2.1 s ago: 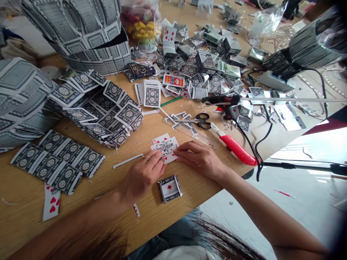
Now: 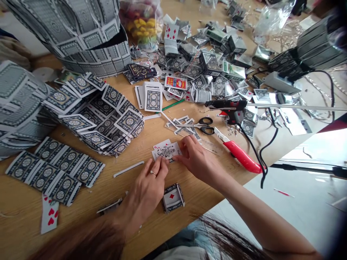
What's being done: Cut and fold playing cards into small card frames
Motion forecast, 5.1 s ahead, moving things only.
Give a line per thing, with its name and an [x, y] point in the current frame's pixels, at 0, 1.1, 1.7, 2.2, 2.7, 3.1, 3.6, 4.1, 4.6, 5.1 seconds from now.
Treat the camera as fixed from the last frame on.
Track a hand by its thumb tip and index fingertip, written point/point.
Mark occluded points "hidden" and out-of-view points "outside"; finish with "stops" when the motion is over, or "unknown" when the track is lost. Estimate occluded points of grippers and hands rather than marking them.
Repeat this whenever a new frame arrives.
black-and-white face playing card: [167, 152] [164, 153] [170, 159] [161, 170] [159, 179] [162, 176] [160, 178] [157, 179] [162, 161] [163, 161]
red diamonds playing card: [165, 147] [162, 150] [169, 161] [161, 172] [160, 181] [163, 181] [161, 183] [158, 184] [162, 164] [163, 164]
left hand: [160, 176]/[166, 162] [158, 172]/[166, 164] [158, 170]/[155, 157] [153, 168]/[156, 159] [157, 168]/[160, 158] [158, 169]/[161, 159] [160, 170]/[162, 160] [160, 167]/[162, 159] [161, 172]/[163, 170] [161, 172]/[160, 172]
right hand: [175, 156]/[181, 151] [165, 148]/[161, 144] [173, 157]/[181, 153] [156, 190]/[170, 174] [162, 173]/[172, 175] [168, 168]/[174, 175] [168, 168]/[174, 176] [176, 189]/[161, 186] [176, 174]/[165, 167] [176, 170]/[169, 168]

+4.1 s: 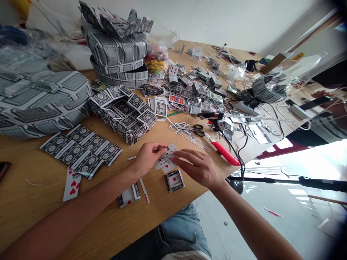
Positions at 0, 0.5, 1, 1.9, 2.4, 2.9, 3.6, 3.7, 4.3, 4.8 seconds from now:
black-and-white face playing card: [166, 158] [169, 150] [169, 149] [169, 148] [170, 148] [174, 149] [168, 145] [166, 147] [169, 151] [169, 153]
red diamonds playing card: [168, 162] [169, 152] [170, 152] [169, 149] [170, 150] [173, 149] [168, 146] [166, 148] [169, 152] [169, 154]
left hand: [170, 149]/[169, 147] [167, 158]/[169, 157] [168, 157]/[167, 159] [163, 151]/[163, 144] [166, 151]/[168, 146] [166, 151]/[169, 141] [168, 141]/[169, 142] [170, 144]/[169, 144] [175, 151]/[173, 150] [178, 153]/[175, 150]
right hand: [181, 165]/[171, 160] [179, 158]/[171, 154] [180, 156]/[173, 156] [176, 152]/[178, 146] [175, 150]/[171, 144] [170, 155]/[174, 144] [166, 162]/[169, 145] [164, 166]/[165, 151] [174, 152]/[179, 146] [179, 144]/[176, 151]

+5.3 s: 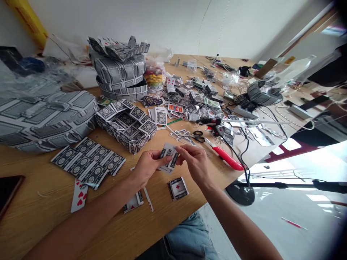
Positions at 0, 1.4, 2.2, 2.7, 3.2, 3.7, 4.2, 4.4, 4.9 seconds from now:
left hand: [176, 157]/[174, 155] [171, 167]/[173, 163] [170, 165]/[171, 162] [171, 165]/[171, 163] [171, 164]/[171, 164] [170, 161]/[168, 163] [168, 160]/[168, 157] [167, 160]/[167, 155] [168, 158]/[164, 148]
right hand: [175, 146]/[175, 153] [181, 164]/[176, 162] [182, 168]/[177, 167] [181, 169]/[179, 169] [181, 168]/[176, 167] [177, 162]/[176, 165] [173, 159]/[176, 155] [174, 160]/[179, 148] [173, 160]/[177, 149]

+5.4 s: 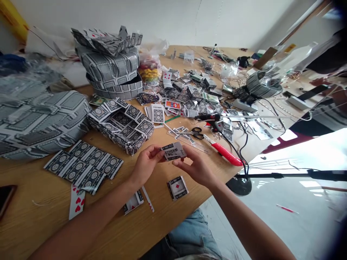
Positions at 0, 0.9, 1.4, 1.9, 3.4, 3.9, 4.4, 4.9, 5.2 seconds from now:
black-and-white face playing card: [173, 152] [172, 154] [170, 155] [170, 153] [171, 153] [167, 152] [156, 147] [150, 154] [142, 157]
red diamonds playing card: [173, 152] [172, 154] [170, 155] [170, 153] [171, 153] [167, 152] [156, 147] [150, 154] [142, 157]
left hand: [168, 151]/[166, 152] [166, 162]/[170, 159] [165, 163]/[169, 163] [168, 160]/[169, 163] [164, 157]/[162, 151] [171, 158]/[164, 149] [160, 152]/[154, 145] [157, 154]/[150, 148] [150, 156]/[148, 147]
right hand: [173, 159]/[173, 155] [182, 156]/[172, 154] [178, 166]/[173, 163] [177, 162]/[172, 161] [173, 159]/[173, 146] [170, 159]/[170, 144] unknown

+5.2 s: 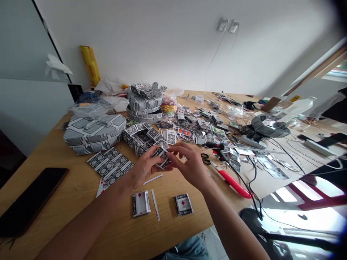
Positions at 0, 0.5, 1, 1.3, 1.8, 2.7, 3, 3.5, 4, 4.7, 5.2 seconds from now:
black-and-white face playing card: [162, 157] [155, 149] [151, 147] [149, 146] [153, 141] [157, 149] [172, 138] [156, 133] [151, 135] [149, 139] [148, 138]
red diamonds playing card: [162, 157] [155, 149] [151, 147] [149, 146] [151, 142] [153, 145] [142, 137] [146, 140] stops
left hand: [168, 156]/[166, 152] [154, 141]/[163, 148] [150, 135]/[160, 146] [148, 132]/[158, 145] [161, 149]/[156, 131] [151, 137]/[162, 135] [138, 129]/[143, 127] [143, 131]/[142, 133] [140, 130]/[143, 131] [140, 133]/[145, 132] [142, 132]/[146, 131]
right hand: [168, 153]/[165, 151] [163, 141]/[161, 144] [156, 139]/[155, 141] [156, 137]/[154, 140] [161, 138]/[157, 139] [165, 138]/[167, 138] [174, 133]/[170, 125] [156, 141]/[154, 125] [150, 145]/[150, 128] [146, 144]/[149, 130] [144, 146]/[150, 130]

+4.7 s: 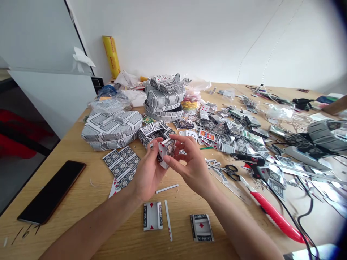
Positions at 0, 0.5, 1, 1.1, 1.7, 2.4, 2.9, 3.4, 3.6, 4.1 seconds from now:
black-and-white face playing card: [168, 148] [167, 148] [172, 157] [173, 161] [176, 165] [172, 163] [167, 166] [166, 164] [169, 168] [171, 169]
red diamonds playing card: [163, 155] [163, 152] [170, 156] [171, 161] [174, 165] [170, 165] [166, 168] [165, 165] [168, 168] [171, 170]
left hand: [157, 140]/[163, 139] [161, 141]/[165, 137] [167, 161]/[177, 141] [172, 169]/[181, 142] [183, 175]/[187, 144] [184, 170]/[187, 147] [182, 171]/[190, 150] [173, 166]/[189, 149] [173, 166]/[190, 155] [181, 173]/[194, 166]
right hand: [165, 157]/[169, 137] [162, 158]/[170, 138] [166, 172]/[177, 146] [167, 173]/[176, 149] [178, 163]/[176, 156] [187, 167]/[177, 163] [185, 165]/[172, 162] [177, 168]/[172, 159] [174, 170]/[172, 163] [179, 166]/[181, 167]

